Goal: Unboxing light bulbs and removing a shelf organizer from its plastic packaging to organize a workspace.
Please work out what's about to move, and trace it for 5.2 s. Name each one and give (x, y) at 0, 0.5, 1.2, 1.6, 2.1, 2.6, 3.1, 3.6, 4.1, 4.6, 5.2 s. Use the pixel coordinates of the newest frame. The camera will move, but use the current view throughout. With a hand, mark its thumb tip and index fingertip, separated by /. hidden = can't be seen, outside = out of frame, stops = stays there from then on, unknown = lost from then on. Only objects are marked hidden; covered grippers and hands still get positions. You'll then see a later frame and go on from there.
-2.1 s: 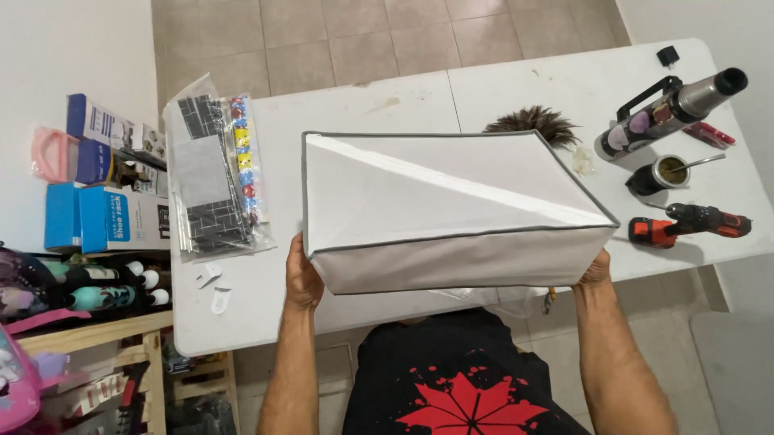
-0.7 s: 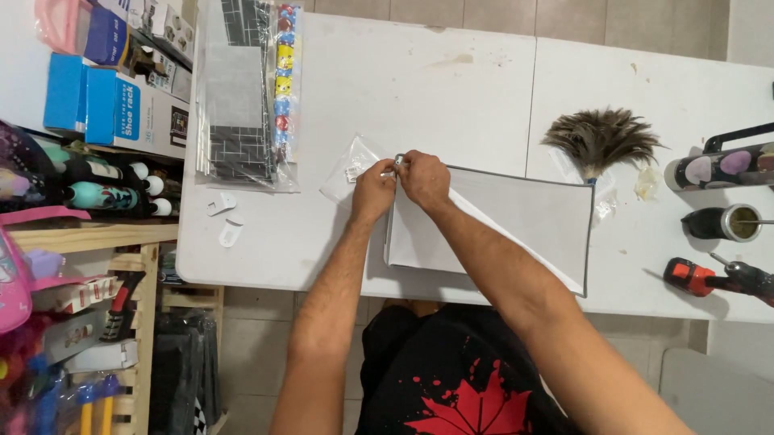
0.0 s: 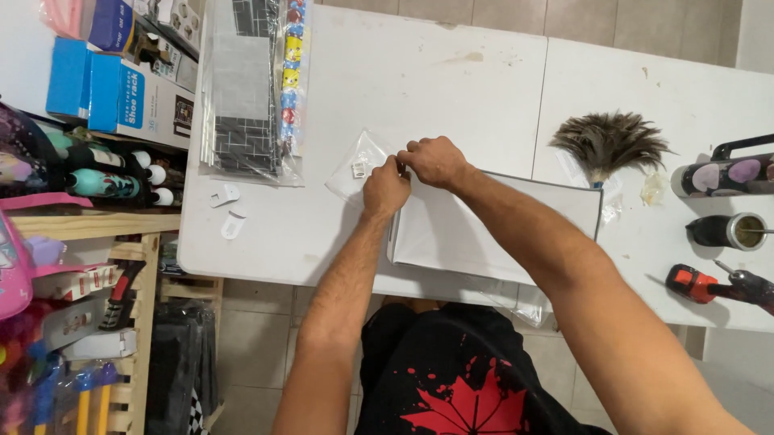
gray foldable fabric organizer: (496, 227) (497, 223) (499, 233) (492, 246) (472, 262) (463, 259) (463, 258) (465, 257) (464, 253) (464, 259) (464, 260)
left hand: (406, 176)/(400, 172) (407, 173)/(400, 172) (423, 169)/(425, 169) (432, 191)/(430, 191) (444, 220)/(443, 223) (440, 295)/(437, 255) (424, 278)/(432, 258) (428, 277)/(428, 245) (409, 252)/(407, 248) (431, 257)/(443, 252) (461, 265)/(465, 265)
right hand: (414, 161)/(408, 161) (539, 249)/(530, 252) (574, 318)/(578, 289) (569, 293)/(574, 291) (515, 298)/(520, 292) (510, 315)/(517, 272) (522, 283)/(537, 268) (522, 296)/(528, 267) (528, 267)/(537, 266) (512, 272)/(513, 267) (493, 276)/(492, 270)

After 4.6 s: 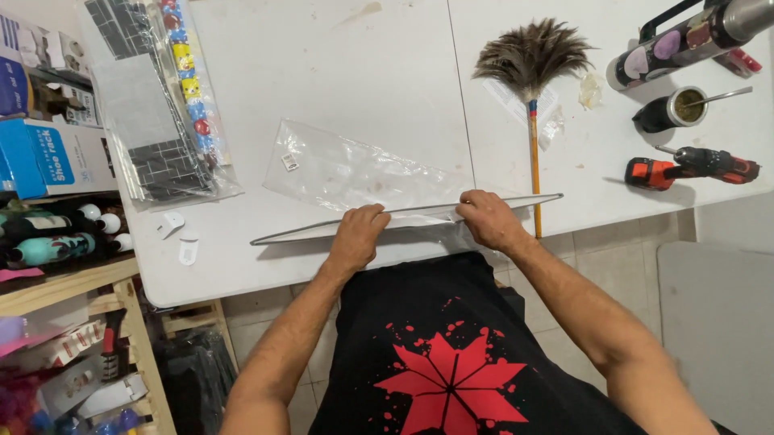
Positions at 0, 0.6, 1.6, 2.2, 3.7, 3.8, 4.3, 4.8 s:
gray foldable fabric organizer: (411, 219) (413, 219) (419, 235) (543, 253) (676, 242) (676, 252) (652, 237) (639, 244)
long clear plastic bag: (381, 184) (381, 184) (381, 184) (381, 184) (400, 169) (393, 171) (392, 152) (309, 195)
left hand: (377, 226)/(388, 218) (409, 226)/(413, 224) (404, 233)/(402, 240) (429, 225)/(431, 215) (497, 232)/(527, 204) (500, 222)/(523, 205) (400, 172)/(403, 166) (339, 58)/(353, 65)
right hand: (462, 216)/(461, 212) (446, 226)/(443, 221) (448, 234)/(450, 225) (551, 254)/(555, 245) (699, 262)/(722, 263) (709, 277)/(741, 282) (683, 269)/(710, 271) (658, 265)/(677, 265)

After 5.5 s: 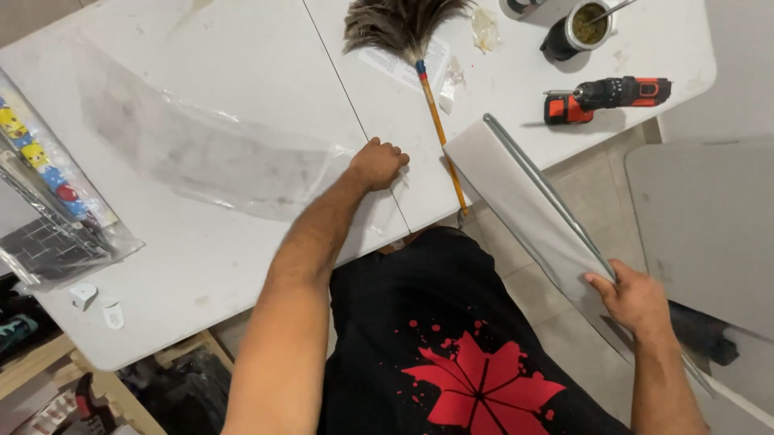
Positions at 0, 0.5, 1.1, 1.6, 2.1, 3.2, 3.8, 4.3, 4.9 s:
gray foldable fabric organizer: (566, 251) (573, 260) (538, 257) (541, 240) (517, 241) (509, 234) (515, 228) (510, 226) (520, 215)
long clear plastic bag: (230, 151) (232, 159) (231, 158) (227, 156) (227, 157) (217, 142) (218, 139) (218, 140) (222, 145)
left hand: (388, 168)/(396, 167) (368, 215)/(356, 202) (360, 204)/(359, 198) (356, 207)/(358, 208) (357, 211)/(364, 213) (342, 202)/(330, 203) (329, 197)/(316, 194) (353, 186)/(347, 176) (362, 177)/(361, 180)
right hand: (587, 280)/(612, 283) (585, 265)/(593, 257) (552, 250)/(563, 256) (535, 219)/(539, 221) (522, 227)/(522, 228) (511, 217)/(515, 216) (522, 212)/(529, 213) (517, 211)/(519, 211) (524, 202)/(526, 202)

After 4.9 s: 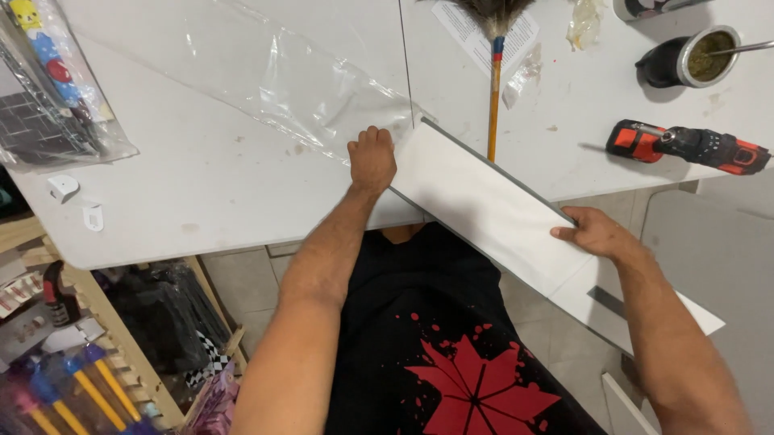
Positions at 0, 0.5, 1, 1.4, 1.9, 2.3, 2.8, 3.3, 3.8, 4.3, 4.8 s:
gray foldable fabric organizer: (542, 242) (547, 222) (536, 217) (531, 219) (527, 215) (538, 215) (548, 217) (547, 215) (548, 215) (539, 211) (530, 210)
long clear plastic bag: (242, 63) (273, 73) (283, 81) (290, 79) (299, 85) (312, 88) (315, 88) (323, 89) (322, 88) (320, 91) (315, 98)
left hand: (388, 145)/(385, 148) (385, 158)/(387, 157) (380, 174)/(384, 168) (382, 181)/(378, 162) (386, 174)/(390, 177) (394, 182)/(388, 177) (394, 184)/(388, 174) (394, 170)/(385, 160) (384, 167)/(384, 171) (394, 171)/(391, 175) (399, 96)/(411, 74)
right hand: (552, 230)/(553, 230) (562, 207)/(561, 206) (556, 207)/(554, 203) (551, 209)/(549, 207) (549, 208)/(550, 207) (561, 207)/(563, 206) (570, 203)/(575, 206) (568, 203)/(574, 207) (569, 202)/(574, 205) (557, 203)/(561, 203) (552, 201)/(564, 206)

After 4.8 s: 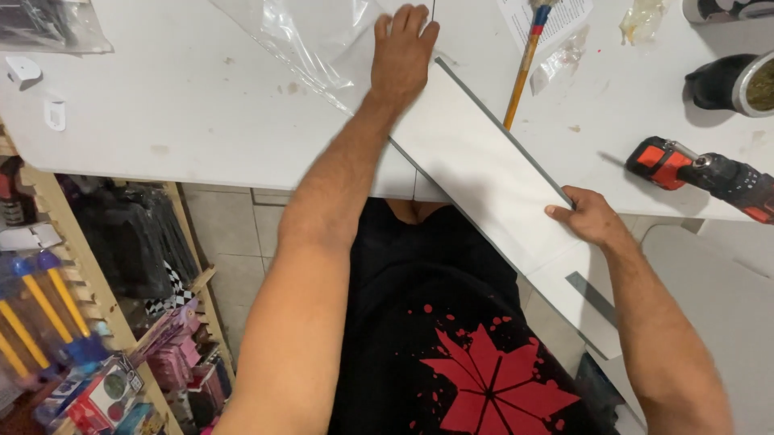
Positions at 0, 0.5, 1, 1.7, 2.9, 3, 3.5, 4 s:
gray foldable fabric organizer: (522, 211) (516, 202) (509, 196) (488, 193) (377, 160) (378, 166) (408, 291) hidden
long clear plastic bag: (314, 30) (311, 19) (319, 16) outside outside outside outside outside
left hand: (410, 52)/(429, 28) (421, 35)/(422, 43) (442, 50)/(441, 56) (364, 75)/(357, 71) outside (231, 40)/(265, 32) (184, 144)/outside outside
right hand: (548, 207)/(559, 215) (541, 200)/(553, 207) (537, 204)/(543, 208) (523, 199)/(529, 199) (418, 122)/(432, 126) (397, 120)/(416, 116) (331, 184)/(396, 166) unknown

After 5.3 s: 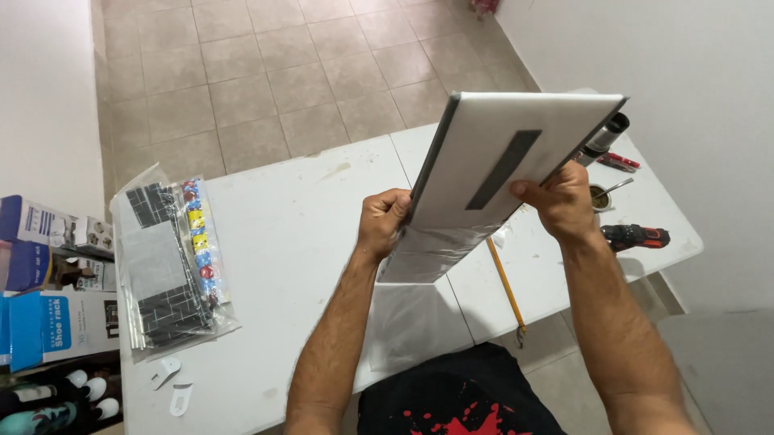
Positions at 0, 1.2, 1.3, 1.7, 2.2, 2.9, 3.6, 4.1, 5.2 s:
gray foldable fabric organizer: (474, 187) (528, 171) (523, 171) (464, 192) (432, 199) (458, 195) (401, 201) (406, 205) (402, 208)
long clear plastic bag: (421, 272) (433, 253) (434, 255) (418, 259) (412, 250) (450, 230) (400, 204) (405, 208) (402, 211)
left hand: (409, 194)/(420, 201) (437, 225)/(431, 204) (441, 228)/(425, 227) (440, 214)/(424, 212) (385, 191)/(384, 204) (372, 146)/(358, 183) (321, 123)/(349, 124) (383, 122)/(376, 98) (371, 135)/(347, 142)
right hand: (507, 187)/(510, 169) (631, 129)/(657, 98) (625, 128)/(649, 96) (517, 162)/(524, 147) (514, 166)/(523, 150) (551, 143)/(587, 115) (510, 98)/(536, 64) (464, 153)/(473, 98) (497, 139)/(518, 127)

